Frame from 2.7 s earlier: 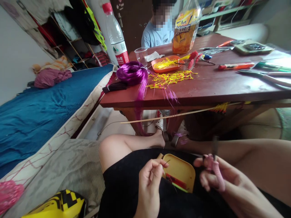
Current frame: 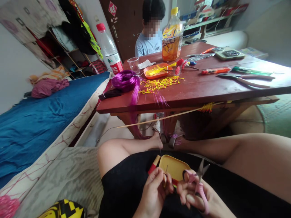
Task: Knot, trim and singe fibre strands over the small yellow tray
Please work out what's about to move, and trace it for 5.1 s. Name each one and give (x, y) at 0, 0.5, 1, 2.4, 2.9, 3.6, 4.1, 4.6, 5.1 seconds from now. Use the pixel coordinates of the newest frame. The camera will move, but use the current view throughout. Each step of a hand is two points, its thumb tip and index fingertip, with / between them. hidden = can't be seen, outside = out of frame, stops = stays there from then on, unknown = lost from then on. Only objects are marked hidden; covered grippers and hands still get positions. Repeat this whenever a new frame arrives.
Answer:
pink-handled scissors: (199, 182) (195, 175) (184, 181) (173, 169) (172, 168) (176, 171) (176, 167) (173, 163) (173, 163)
red lighter: (175, 182) (175, 182) (175, 182) (175, 182) (175, 182) (175, 182) (175, 182) (172, 172) (177, 167)
thread-bound fibre piece with yellow tip: (165, 176) (161, 174) (167, 172) (167, 174) (167, 177) (167, 179) (158, 174) (159, 172) (166, 173)
left hand: (158, 169)/(158, 178) (155, 170)/(155, 177) (163, 165)/(161, 171) (163, 166)/(162, 170) (164, 167)/(163, 171) (163, 165)/(166, 168) (155, 163)/(154, 168) (154, 164)/(154, 172) (161, 166)/(162, 174)
right hand: (183, 192)/(179, 177) (177, 186)/(177, 176) (178, 186)/(175, 187) (169, 182)/(165, 183) (168, 180)/(165, 187) (169, 176)/(173, 196) (176, 173)/(176, 167) (166, 173)/(163, 174) (161, 169)/(164, 176)

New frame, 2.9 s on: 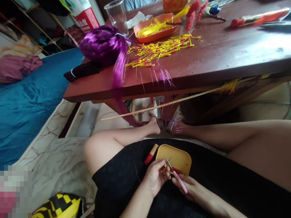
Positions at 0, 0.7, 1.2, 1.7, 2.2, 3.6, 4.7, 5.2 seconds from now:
pink-handled scissors: (176, 176) (178, 173) (176, 163) (176, 166) stops
red lighter: (177, 171) (177, 171) (177, 171) (170, 163) (180, 168) (174, 171) (175, 171) (175, 169)
thread-bound fibre piece with yellow tip: (164, 169) (164, 167) (155, 170) (157, 172) (165, 174) (168, 171) stops
left hand: (161, 158)/(160, 163) (159, 154)/(163, 156) (152, 158)/(150, 163) (151, 162)/(151, 170) (159, 165)/(161, 173) (161, 164)/(162, 172) (161, 165)/(162, 172) (159, 166)/(162, 174)
right hand: (166, 175)/(162, 179) (167, 168)/(169, 185) (173, 161)/(173, 155) (164, 165)/(160, 165) (160, 173)/(163, 177) (168, 161)/(166, 174) (168, 161)/(165, 173) (170, 157)/(168, 176)

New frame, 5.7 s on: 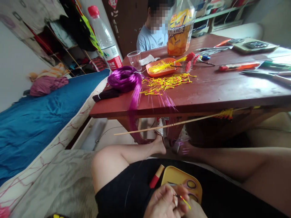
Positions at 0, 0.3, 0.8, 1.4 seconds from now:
red lighter: (186, 200) (186, 204) (187, 212) (187, 212)
thread-bound fibre piece with yellow tip: (183, 200) (177, 188) (178, 186) (181, 188)
left hand: (165, 187)/(167, 199) (159, 183)/(164, 191) (161, 181)/(163, 193) (162, 180)/(170, 193)
right hand: (160, 196)/(159, 192) (172, 184)/(165, 188) (176, 185)/(176, 192) (177, 184)/(180, 196)

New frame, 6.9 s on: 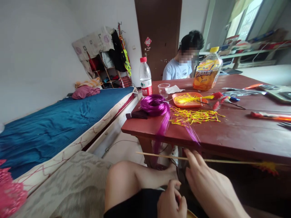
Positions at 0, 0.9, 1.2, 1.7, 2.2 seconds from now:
right hand: (186, 166)/(176, 149) (174, 126)/(166, 120) (171, 127)/(164, 125) (174, 124)/(168, 122) (171, 126)/(164, 124)

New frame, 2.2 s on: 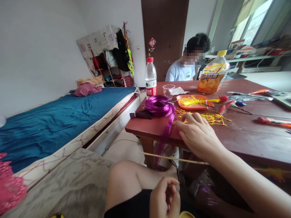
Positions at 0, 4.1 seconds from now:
left hand: (173, 188)/(173, 184) (132, 116)/(134, 110)
right hand: (176, 128)/(169, 126) (174, 166)/(169, 163)

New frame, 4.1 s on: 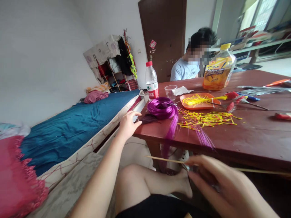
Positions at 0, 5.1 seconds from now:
left hand: (136, 120)/(137, 114) outside

